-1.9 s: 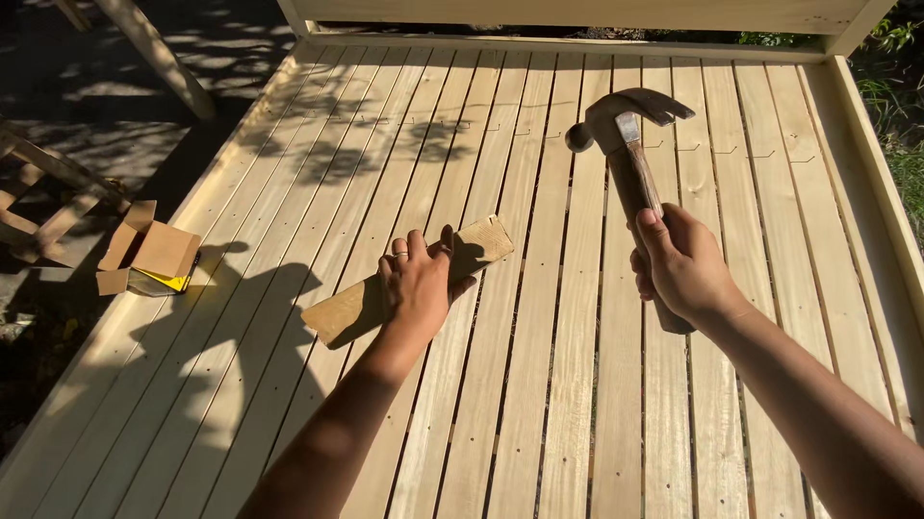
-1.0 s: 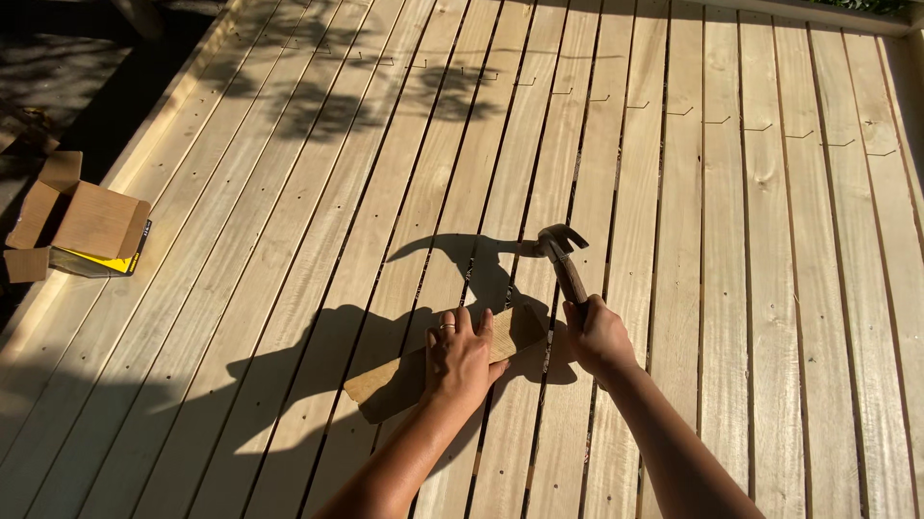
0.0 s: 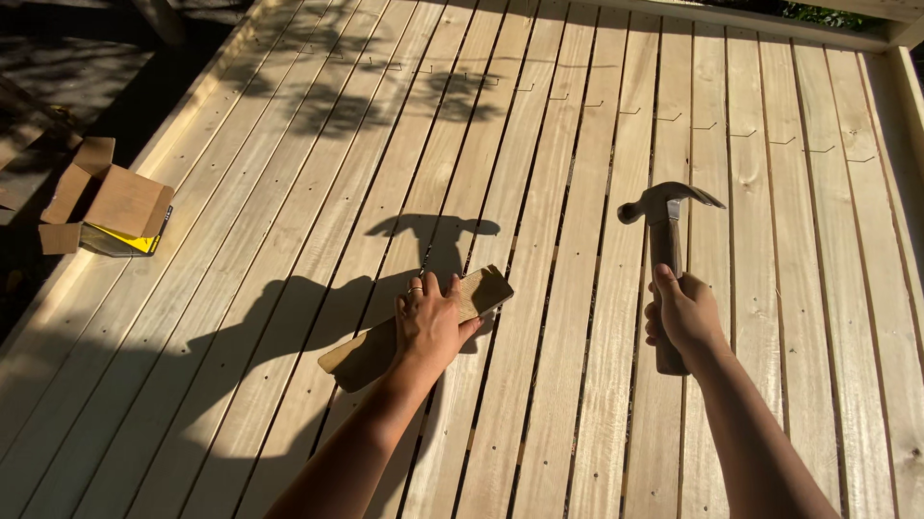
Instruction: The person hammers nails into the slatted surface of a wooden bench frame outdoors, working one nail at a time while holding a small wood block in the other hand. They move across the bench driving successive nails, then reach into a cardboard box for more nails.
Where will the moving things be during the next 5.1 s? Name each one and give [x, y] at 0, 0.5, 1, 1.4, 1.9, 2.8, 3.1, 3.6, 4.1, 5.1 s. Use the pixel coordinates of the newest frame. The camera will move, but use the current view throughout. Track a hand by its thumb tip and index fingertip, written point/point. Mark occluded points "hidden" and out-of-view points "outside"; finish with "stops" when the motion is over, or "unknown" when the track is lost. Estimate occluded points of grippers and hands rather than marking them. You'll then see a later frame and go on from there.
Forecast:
claw hammer with wooden handle: [666, 257] [529, 246] [491, 243] [456, 181] [457, 244] [384, 356] [349, 367] [298, 350] [247, 324] [200, 303]
tapered wood block: [419, 327] [382, 322] [370, 306] [334, 295] [297, 324] [237, 476] [239, 471] [180, 443] [133, 427] [90, 411]
left hand: [478, 326]/[453, 281] [445, 313]/[414, 270] [425, 293]/[394, 252] [385, 277]/[348, 243] [347, 291]/[307, 267] [289, 430]/[243, 410] [285, 424]/[235, 405] [225, 401]/[168, 393] [172, 386]/[114, 386] [122, 364]/[54, 373]
right hand: [661, 262]/[654, 291] [526, 258]/[535, 284] [483, 251]/[505, 262] [453, 198]/[468, 225] [454, 249]/[463, 275] [390, 372]/[406, 383] [348, 381]/[371, 383] [297, 358]/[323, 365] [260, 337]/[289, 347] [202, 313]/[240, 324]

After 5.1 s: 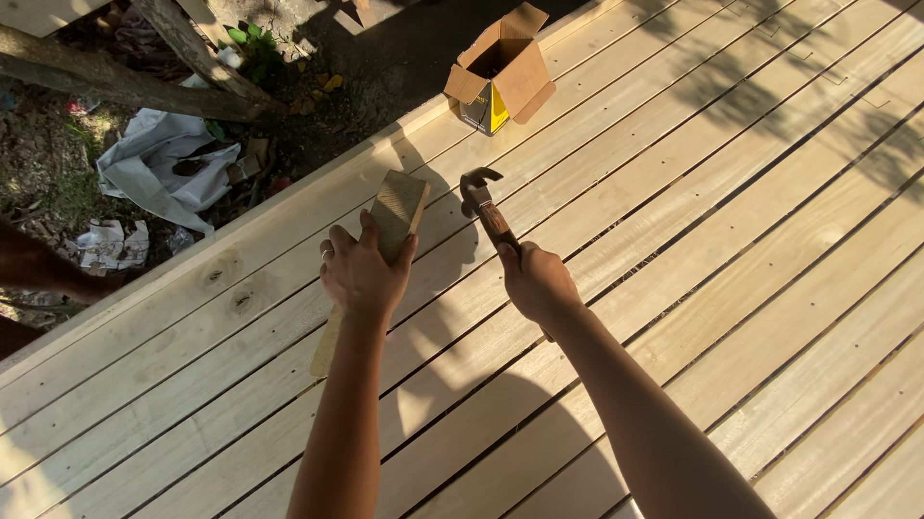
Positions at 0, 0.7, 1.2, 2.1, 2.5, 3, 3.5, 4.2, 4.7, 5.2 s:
claw hammer with wooden handle: [501, 234] [697, 308] outside [752, 258] [819, 230] [727, 221] [901, 41] [690, 29] [670, 27] [781, 9]
tapered wood block: [372, 267] [430, 284] [640, 234] [620, 182] [620, 151] [638, 94] [601, 49] outside outside outside
left hand: [413, 244]/[366, 218] [477, 262]/[436, 239] [692, 232]/[630, 223] [674, 178]/[597, 188] [694, 172]/[631, 150] [667, 65]/[634, 89] [624, 1]/[602, 40] outside outside outside
right hand: [502, 247]/[515, 272] [692, 336]/[725, 354] outside [749, 274]/[747, 294] [809, 234]/[813, 267] [724, 239]/[728, 260] [900, 54]/[913, 96] [688, 32]/[695, 51] [671, 35]/[679, 55] [774, 12]/[784, 46]

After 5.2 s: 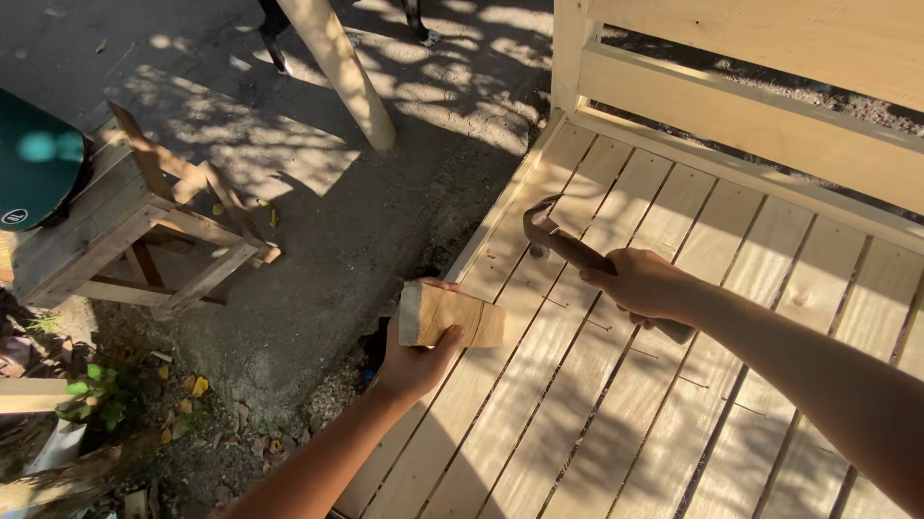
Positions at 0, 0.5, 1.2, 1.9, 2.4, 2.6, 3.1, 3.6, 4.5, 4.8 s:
claw hammer with wooden handle: [589, 262] [588, 315] [564, 322] [596, 289] [650, 302] [642, 316] [572, 289] [621, 215] [593, 236] [599, 225]
tapered wood block: [448, 316] [437, 306] [451, 340] [453, 337] [439, 349] [459, 303] [460, 309] [481, 294] stops
left hand: [461, 328]/[449, 288] [450, 321]/[447, 279] [465, 348]/[465, 311] [461, 351]/[464, 315] [462, 341]/[455, 316] [479, 307]/[472, 276] [473, 319]/[467, 294] [492, 299]/[485, 272] [494, 319]/[489, 284] [495, 316]/[492, 282]
right hand: [582, 274]/[610, 296] [577, 327]/[586, 348] [565, 333]/[581, 360] [596, 294]/[600, 330] [643, 328]/[627, 340] [636, 350]/[621, 358] [572, 284]/[577, 312] [622, 230]/[613, 262] [580, 252]/[588, 277] [594, 240]/[603, 274]

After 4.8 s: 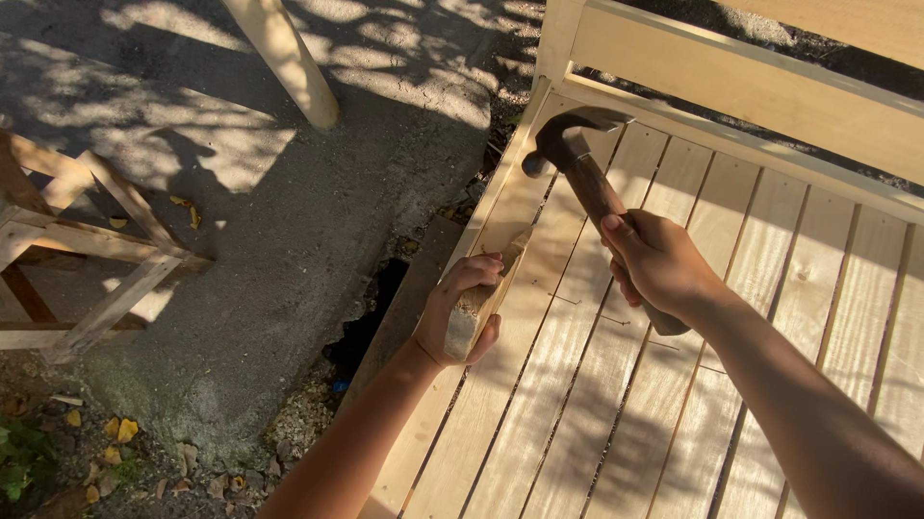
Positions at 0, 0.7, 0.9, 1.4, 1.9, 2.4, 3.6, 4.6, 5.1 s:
claw hammer with wooden handle: [602, 205] [630, 303] [597, 302] [591, 295] [594, 285] [633, 351] [662, 340] [623, 334] [789, 175]
tapered wood block: [482, 300] [486, 297] [485, 290] [489, 284] [471, 264] [476, 279] [488, 369] [494, 388] [520, 323]
left hand: [498, 314]/[493, 277] [501, 308]/[499, 268] [501, 305]/[500, 262] [506, 299]/[508, 253] [484, 282]/[476, 237] [494, 295]/[471, 252] [499, 395]/[501, 346] [509, 397]/[512, 351] [531, 344]/[530, 295]
right hand: [600, 222]/[606, 256] [611, 334]/[611, 340] [598, 323]/[599, 346] [593, 327]/[601, 348] [593, 320]/[602, 333] [632, 360]/[619, 383] [661, 354]/[644, 374] [619, 341]/[636, 379] [841, 214]/[795, 243]

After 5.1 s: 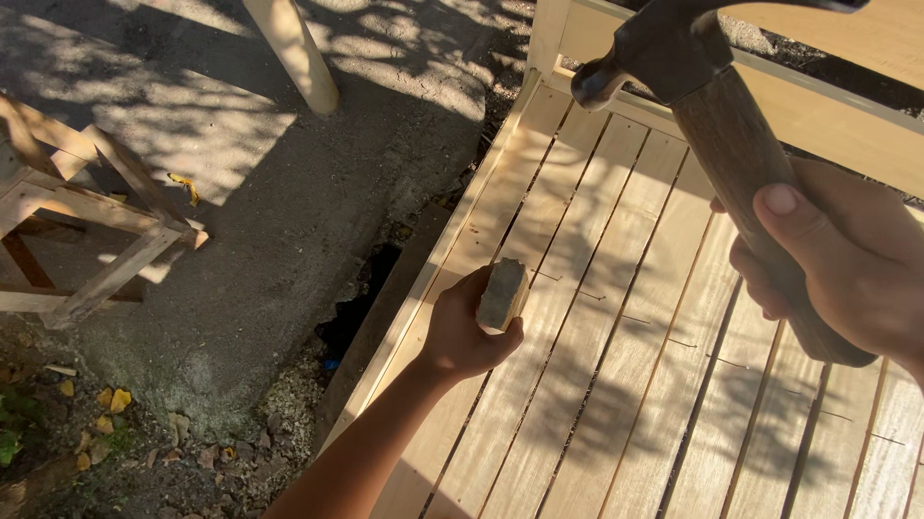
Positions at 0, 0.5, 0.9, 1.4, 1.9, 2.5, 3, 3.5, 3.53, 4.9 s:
claw hammer with wooden handle: [744, 166] [782, 172] [677, 230] [709, 244] [906, 231] [768, 239] [697, 263] [618, 299] [613, 311] [638, 365]
tapered wood block: [504, 297] [519, 272] [522, 277] [527, 267] [517, 294] [524, 297] [527, 309] [523, 310] [522, 311] [503, 348]
left hand: [514, 317]/[514, 271] [533, 299]/[525, 287] [531, 302]/[529, 259] [534, 298]/[534, 267] [525, 313]/[521, 278] [526, 308]/[529, 278] [530, 320]/[529, 287] [526, 319]/[527, 286] [526, 319]/[528, 286] [532, 354]/[534, 320]
right hand: [783, 199]/[749, 228] [838, 259]/[802, 252] [701, 272]/[712, 291] [734, 273]/[726, 307] [893, 343]/[808, 317] [770, 301]/[730, 281] [686, 314]/[670, 310] [614, 330]/[619, 344] [607, 333]/[614, 346] [638, 373]/[615, 392]

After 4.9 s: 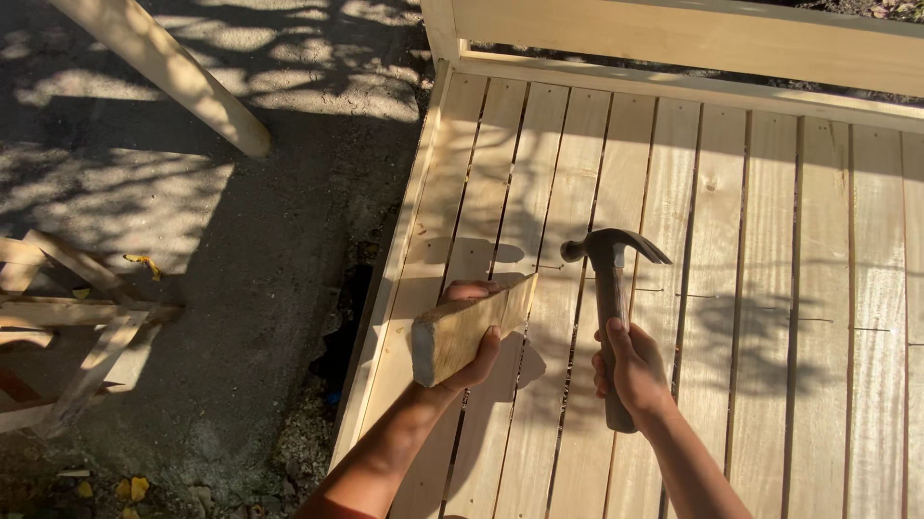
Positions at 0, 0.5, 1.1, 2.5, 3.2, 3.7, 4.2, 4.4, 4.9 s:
claw hammer with wooden handle: [612, 310] [612, 253] [602, 310] [587, 350] [603, 289] [592, 307] [688, 350] [733, 318] [676, 315]
tapered wood block: [468, 330] [493, 339] [502, 370] [499, 383] [504, 366] [500, 365] [536, 376] [536, 368] [554, 381]
left hand: [498, 328]/[490, 294] [514, 332]/[507, 302] [527, 353]/[520, 323] [530, 374]/[520, 341] [526, 366]/[518, 331] [529, 367]/[520, 329] [571, 368]/[564, 334] [568, 363]/[564, 331] [574, 374]/[573, 342]
right hand: [613, 318]/[598, 342] [613, 287]/[614, 310] [598, 320]/[611, 353] [584, 344]/[593, 380] [600, 303]/[609, 327] [591, 321]/[603, 329] [685, 360]/[670, 382] [737, 336]/[710, 353] [679, 328]/[682, 359]

